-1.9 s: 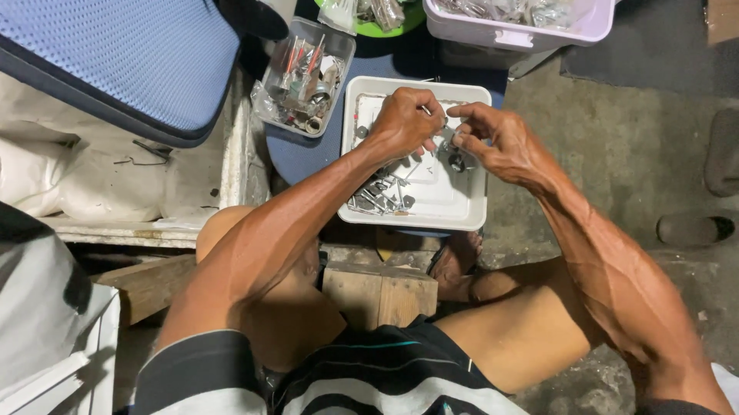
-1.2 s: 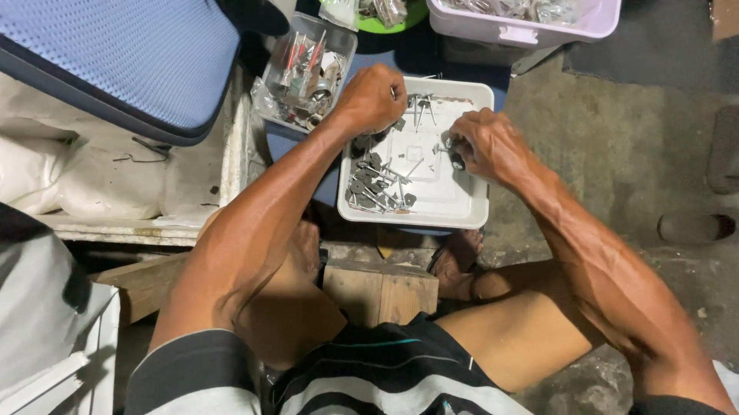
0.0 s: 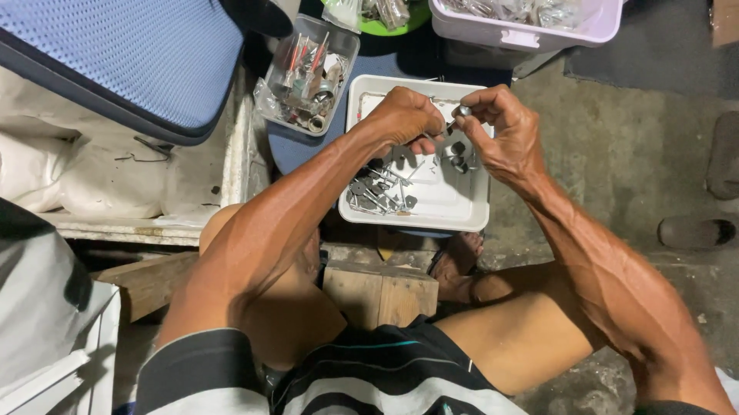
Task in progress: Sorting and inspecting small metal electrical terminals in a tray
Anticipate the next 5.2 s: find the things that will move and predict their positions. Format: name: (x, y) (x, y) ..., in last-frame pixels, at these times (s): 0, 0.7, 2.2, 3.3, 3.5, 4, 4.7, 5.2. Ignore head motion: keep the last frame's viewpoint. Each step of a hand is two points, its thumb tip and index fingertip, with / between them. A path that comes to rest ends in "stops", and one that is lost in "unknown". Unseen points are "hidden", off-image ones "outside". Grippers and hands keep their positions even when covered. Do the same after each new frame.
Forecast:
silver roofing nail: hidden hidden hidden hidden (480, 131) (487, 120) (472, 132) (463, 135)
dark rubber washer: hidden hidden (458, 168) (458, 168) (458, 168) (458, 152) (458, 127) (457, 133)
left hand: (437, 131)/(441, 127) (389, 100)/(406, 109) (456, 131)/(458, 131) (408, 113)/(415, 125) (430, 135)/(439, 128) (455, 163)/(467, 157) (448, 131)/(453, 125) (453, 132)/(459, 128)
right hand: (463, 115)/(468, 98) (456, 157)/(448, 162) (488, 114)/(490, 95) (469, 170)/(464, 171) (483, 140)/(481, 127) (496, 128)/(491, 119) (485, 140)/(479, 130) (471, 137)/(475, 123)

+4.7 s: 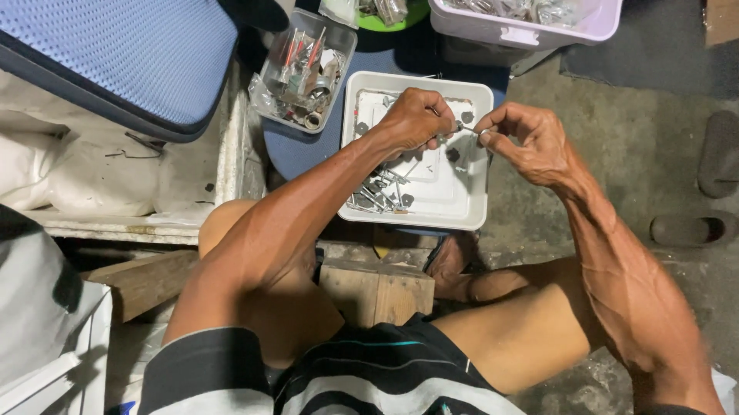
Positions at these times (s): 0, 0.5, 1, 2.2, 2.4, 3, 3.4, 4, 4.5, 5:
dark rubber washer: (453, 154) (453, 154) hidden (450, 140) (452, 138) hidden hidden hidden hidden hidden
left hand: (447, 129)/(451, 124) (452, 131)/(458, 127) (446, 147)/(452, 148) (445, 137)/(452, 138) (446, 135)/(452, 135) (420, 106)/(424, 126) (415, 100)/(425, 103) (406, 115)/(419, 111) (421, 118)/(425, 117) (411, 117)/(410, 117)
right hand: (485, 138)/(478, 128) (470, 135)/(474, 122) (474, 175)/(465, 167) (485, 166)/(478, 160) (484, 167)/(478, 163) (443, 174)/(434, 170) (409, 182)/(412, 172) (448, 139)/(441, 135) (447, 140)/(443, 134) (437, 127)/(443, 107)

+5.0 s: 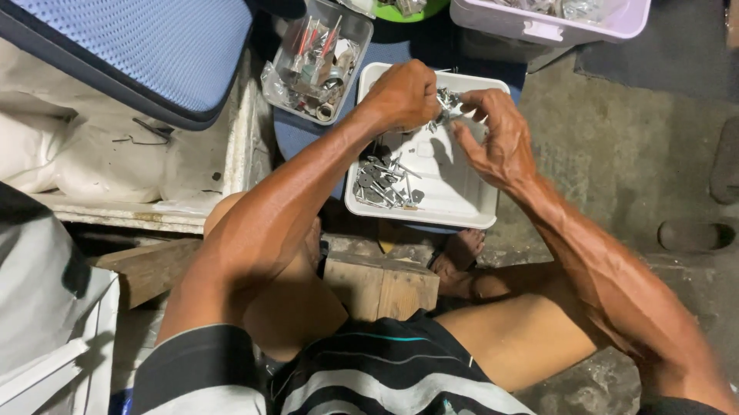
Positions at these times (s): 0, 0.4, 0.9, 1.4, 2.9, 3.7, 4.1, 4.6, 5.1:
left hand: (429, 110)/(428, 111) (397, 144)/(397, 125) (404, 136)/(404, 135) (414, 142)/(413, 150) (423, 132)/(424, 140) (429, 126)/(426, 134) (475, 114)/(487, 116) (475, 112)/(484, 122) (475, 115)/(480, 117)
right hand: (456, 122)/(463, 101) (423, 176)/(416, 168) (445, 158)/(439, 146) (447, 133)/(440, 116) (438, 139)/(435, 124) (421, 197)/(416, 193) (411, 207)/(410, 196) (423, 202)/(411, 195) (447, 200)/(444, 197)

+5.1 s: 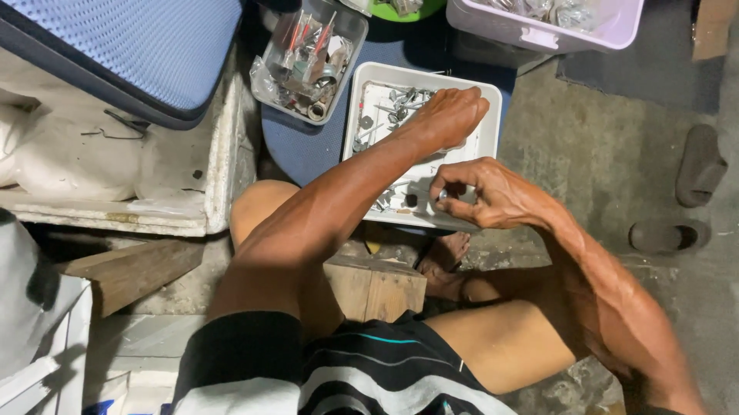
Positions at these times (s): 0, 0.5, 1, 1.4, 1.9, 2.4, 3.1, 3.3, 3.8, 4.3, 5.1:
silver roofing nail: (442, 194) (466, 133) (454, 136) (451, 138) (455, 124) (455, 124) (455, 124) (455, 124) hidden hidden hidden
silver roofing nail: hidden hidden hidden hidden hidden hidden hidden hidden (407, 166) (413, 164) (427, 151)
dark rubber washer: hidden (448, 115) (447, 121) (447, 137) hidden hidden hidden hidden hidden hidden hidden
left hand: (466, 118)/(470, 120) (444, 114)/(444, 114) (441, 124)/(446, 123) (457, 129)/(453, 136) (394, 110)/(400, 121) (393, 135)/(392, 133) (384, 153)/(391, 147) (384, 144)/(389, 141) (395, 137)/(396, 136) (403, 138)/(409, 140) (409, 138)/(415, 131)
right hand: (441, 205)/(438, 201) (478, 148)/(476, 142) (463, 153)/(460, 150) (459, 144)/(468, 141) (395, 180)/(395, 175) (394, 178)/(401, 184) (410, 195)/(403, 181) (402, 197)/(396, 184) (415, 180)/(417, 183) (420, 173)/(424, 176) (437, 157)/(439, 164)

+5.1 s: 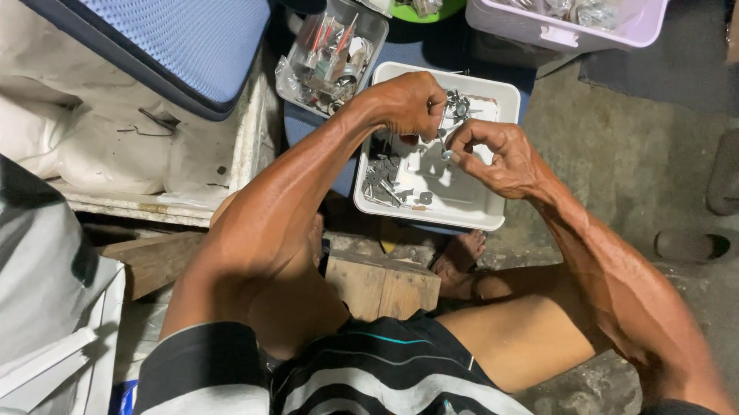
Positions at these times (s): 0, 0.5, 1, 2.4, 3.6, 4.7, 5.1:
silver roofing nail: hidden hidden hidden (435, 164) (438, 148) hidden hidden
left hand: (427, 136)/(433, 129) (431, 139)/(435, 139) (402, 141)/(403, 137) (408, 141)/(410, 149) (433, 143)/(434, 149) (382, 162)/(383, 162) (378, 170)/(394, 154)
right hand: (454, 153)/(456, 160) (463, 141)/(463, 142) (424, 161)/(420, 145) (448, 177)/(449, 174) (448, 153)/(450, 148) (443, 148)/(440, 146) (452, 113)/(450, 106)

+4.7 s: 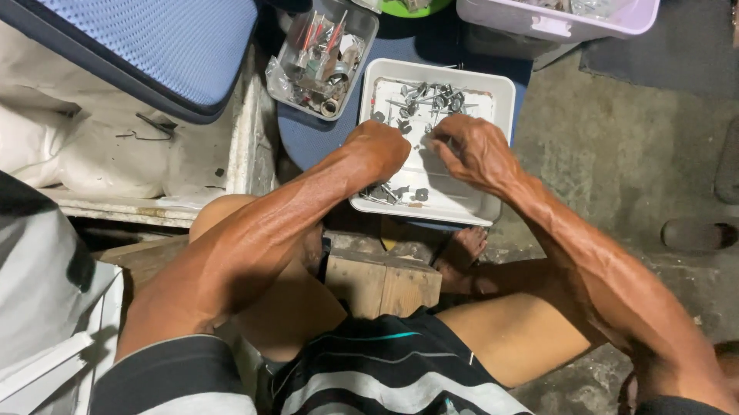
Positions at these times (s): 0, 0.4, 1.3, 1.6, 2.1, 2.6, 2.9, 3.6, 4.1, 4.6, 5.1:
silver roofing nail: hidden hidden hidden hidden (458, 89) (441, 102) (444, 101) hidden hidden hidden hidden
silver roofing nail: hidden hidden hidden hidden hidden hidden hidden hidden (466, 109) (467, 116) (466, 132)
left hand: (377, 160)/(379, 161) (372, 169)/(388, 153) (393, 112)/(403, 113) (412, 116)/(411, 111) (427, 106)/(426, 104) (432, 103)/(432, 101) (435, 99)/(436, 96) (405, 136)/(398, 131) (401, 135)/(394, 131) (397, 142)/(397, 141) (394, 140)/(388, 135)
right hand: (437, 145)/(434, 143) (445, 109)/(442, 102) (436, 114)/(440, 112) (473, 112)/(465, 101) (459, 94)/(462, 80) (448, 103)/(440, 93) (451, 99)/(440, 86) (459, 133)/(458, 121) (474, 129)/(475, 127) (474, 128)/(470, 124) (474, 107)/(468, 93)

